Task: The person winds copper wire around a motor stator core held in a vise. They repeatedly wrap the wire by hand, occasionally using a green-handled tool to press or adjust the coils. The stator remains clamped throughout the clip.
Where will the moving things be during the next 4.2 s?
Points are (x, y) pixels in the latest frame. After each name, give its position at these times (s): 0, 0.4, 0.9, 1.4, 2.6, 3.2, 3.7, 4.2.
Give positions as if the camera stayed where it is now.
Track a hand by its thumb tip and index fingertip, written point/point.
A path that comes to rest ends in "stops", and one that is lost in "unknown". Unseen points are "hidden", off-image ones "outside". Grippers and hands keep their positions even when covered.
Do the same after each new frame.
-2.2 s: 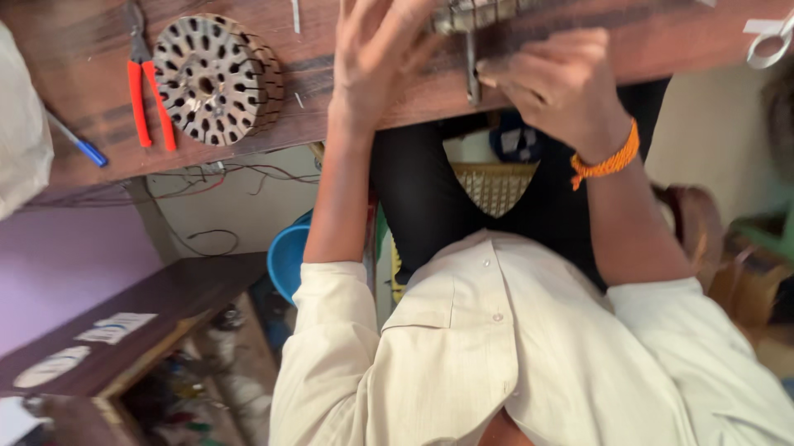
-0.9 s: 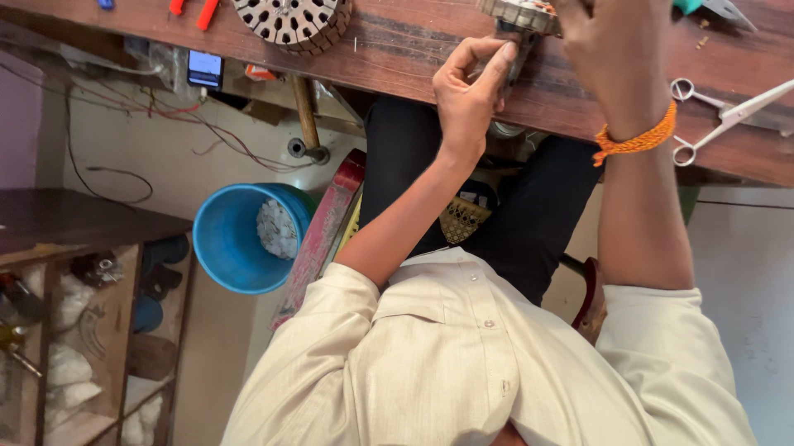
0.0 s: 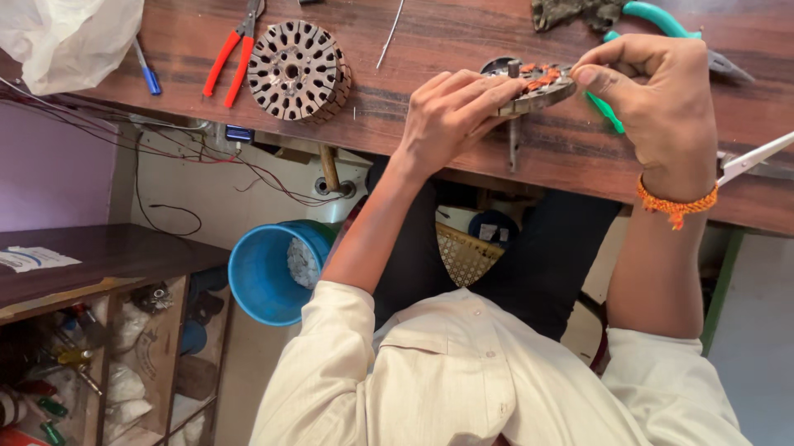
thin copper wire: (567, 72) (542, 103) (511, 131) (506, 163) (567, 51) (518, 115) (514, 168) (501, 75)
left hand: (502, 113)/(517, 78) (511, 111)/(525, 75) (494, 107)/(524, 83) (494, 161)/(508, 141) (520, 108)/(522, 69) (513, 111)/(525, 75) (499, 133)/(507, 129) (503, 116)/(500, 113)
right hand: (579, 70)/(578, 68) (549, 100)/(556, 96) (526, 137)/(519, 133) (511, 169)/(513, 163) (589, 44)/(598, 43) (524, 118)/(524, 112) (520, 171)/(521, 167) (512, 69)/(522, 71)

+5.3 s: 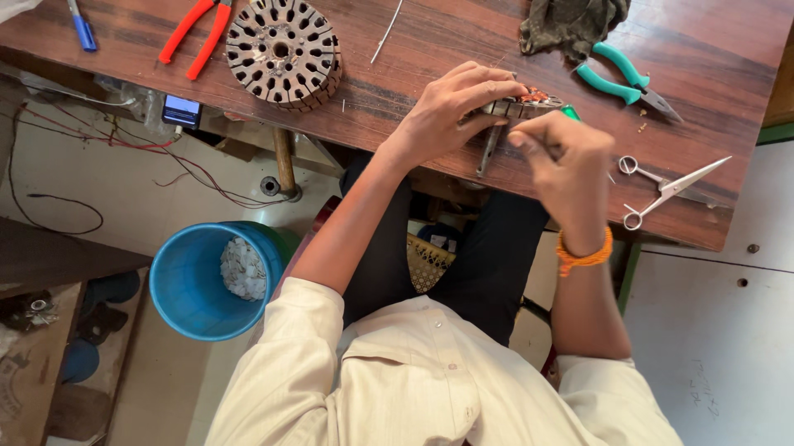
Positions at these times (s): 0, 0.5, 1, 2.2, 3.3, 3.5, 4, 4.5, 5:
thin copper wire: (510, 129) (509, 184) (509, 72) (516, 140) (498, 146) (512, 153) (505, 123) (534, 61) (559, 100)
left hand: (503, 123)/(520, 85) (486, 153)/(492, 143) (491, 119)/(487, 122) (498, 116)/(522, 85) (499, 118)/(527, 83) (481, 131)/(523, 127) (495, 143)/(492, 138) (499, 119)/(497, 114) (509, 120)/(532, 76)
right hand: (516, 136)/(523, 134) (518, 183)/(521, 182) (519, 66)/(520, 61) (521, 144)/(527, 143) (512, 152)/(504, 143) (517, 160)/(513, 148) (516, 113)/(527, 115) (548, 50)/(552, 50) (573, 96)/(575, 99)

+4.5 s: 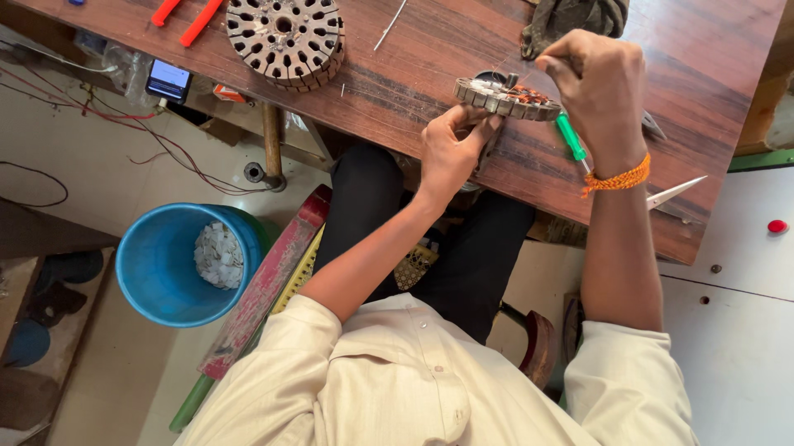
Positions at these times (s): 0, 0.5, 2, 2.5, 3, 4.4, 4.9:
thin copper wire: (533, 66) (556, 105) (513, 130) (523, 63) (568, 103) (485, 150) (515, 162)
left hand: (495, 119)/(493, 115) (505, 121)/(533, 77) (483, 140)/(475, 136) (487, 108)/(484, 107) (503, 115)/(531, 71) (486, 112)/(525, 111) (481, 139)/(478, 126)
right hand: (547, 56)/(551, 57) (569, 102)/(570, 105) (523, 132)/(527, 132) (536, 57)/(536, 56) (586, 101)/(585, 106) (494, 158)/(492, 150) (525, 165)/(528, 165)

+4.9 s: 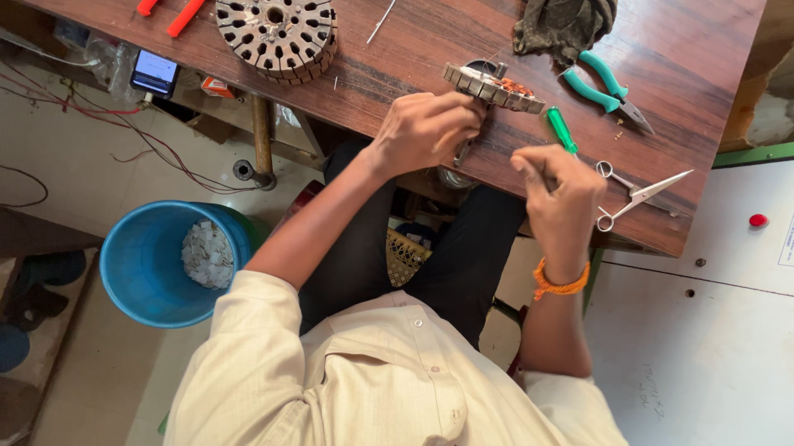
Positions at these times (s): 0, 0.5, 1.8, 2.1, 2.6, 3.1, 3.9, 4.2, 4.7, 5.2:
thin copper wire: (509, 156) (496, 67) (495, 114) (472, 140) (497, 161) (493, 65) (578, 68) (523, 124) (482, 166) (503, 97)
left hand: (474, 134)/(471, 121) (480, 111)/(478, 109) (477, 111)/(494, 79) (480, 112)/(505, 88) (468, 147)/(463, 137) (466, 111)/(467, 110) (491, 102)/(519, 58) (488, 107)/(509, 73) (478, 140)/(495, 131) (477, 123)/(473, 124)
right hand: (518, 159)/(521, 158) (511, 60)/(508, 55) (504, 119)/(502, 112) (480, 151)/(472, 141) (508, 162)/(509, 158) (509, 62)/(503, 57) (593, 65)/(592, 72) (530, 128)/(532, 128) (487, 169)/(489, 167) (515, 91)/(521, 97)

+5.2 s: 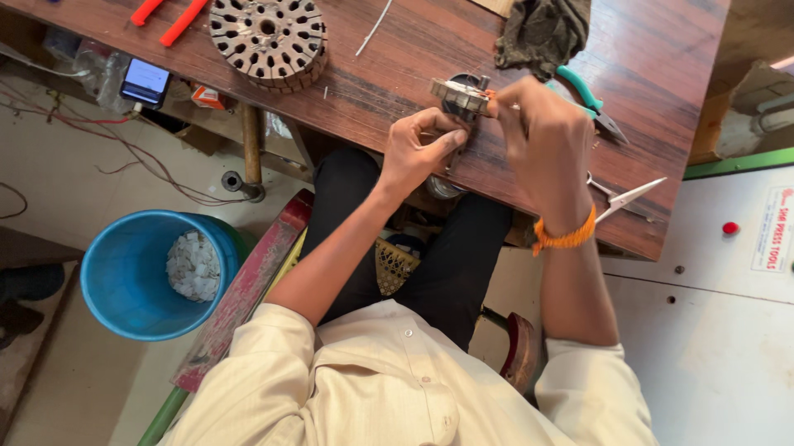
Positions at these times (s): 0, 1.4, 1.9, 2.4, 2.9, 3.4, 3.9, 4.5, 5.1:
thin copper wire: (486, 107) (479, 138) (468, 179) (475, 93) (523, 74) (515, 115) (462, 167) (479, 93) (524, 74)
left hand: (462, 133)/(459, 134) (472, 124)/(496, 88) (452, 143)/(476, 138) (461, 131)/(455, 132) (467, 120)/(463, 116) (478, 122)/(503, 75) (466, 131)/(498, 127) (464, 131)/(456, 136) (466, 124)/(464, 115)
right hand: (497, 101)/(503, 107) (487, 149)/(486, 142) (474, 181)/(475, 178) (486, 89)/(491, 90) (533, 68)/(535, 71) (522, 115)/(523, 112) (468, 171)/(467, 168) (484, 84)/(492, 87) (534, 68)/(535, 67)

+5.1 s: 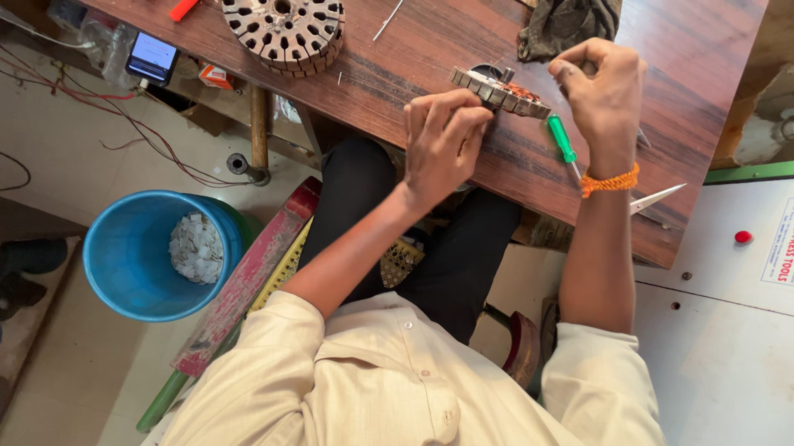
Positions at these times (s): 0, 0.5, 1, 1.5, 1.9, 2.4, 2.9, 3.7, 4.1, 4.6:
thin copper wire: (547, 68) (533, 105) (506, 122) (489, 131) (497, 149) (497, 86) (544, 66) (492, 141) (498, 168) (503, 73)
left hand: (484, 118)/(484, 109) (497, 114)/(527, 67) (499, 112)/(516, 78) (496, 108)/(512, 77) (478, 135)/(488, 129) (477, 120)/(472, 124) (484, 107)/(477, 102) (491, 111)/(524, 84) (485, 146)/(492, 134) (484, 113)/(483, 112)
right hand: (558, 62)/(559, 62) (547, 109)/(542, 104) (516, 133)/(513, 118) (503, 142)/(493, 130) (512, 164)/(499, 146) (505, 80)/(508, 78) (546, 63)/(547, 63) (499, 142)/(501, 137) (506, 169)/(507, 166) (517, 67)/(518, 62)

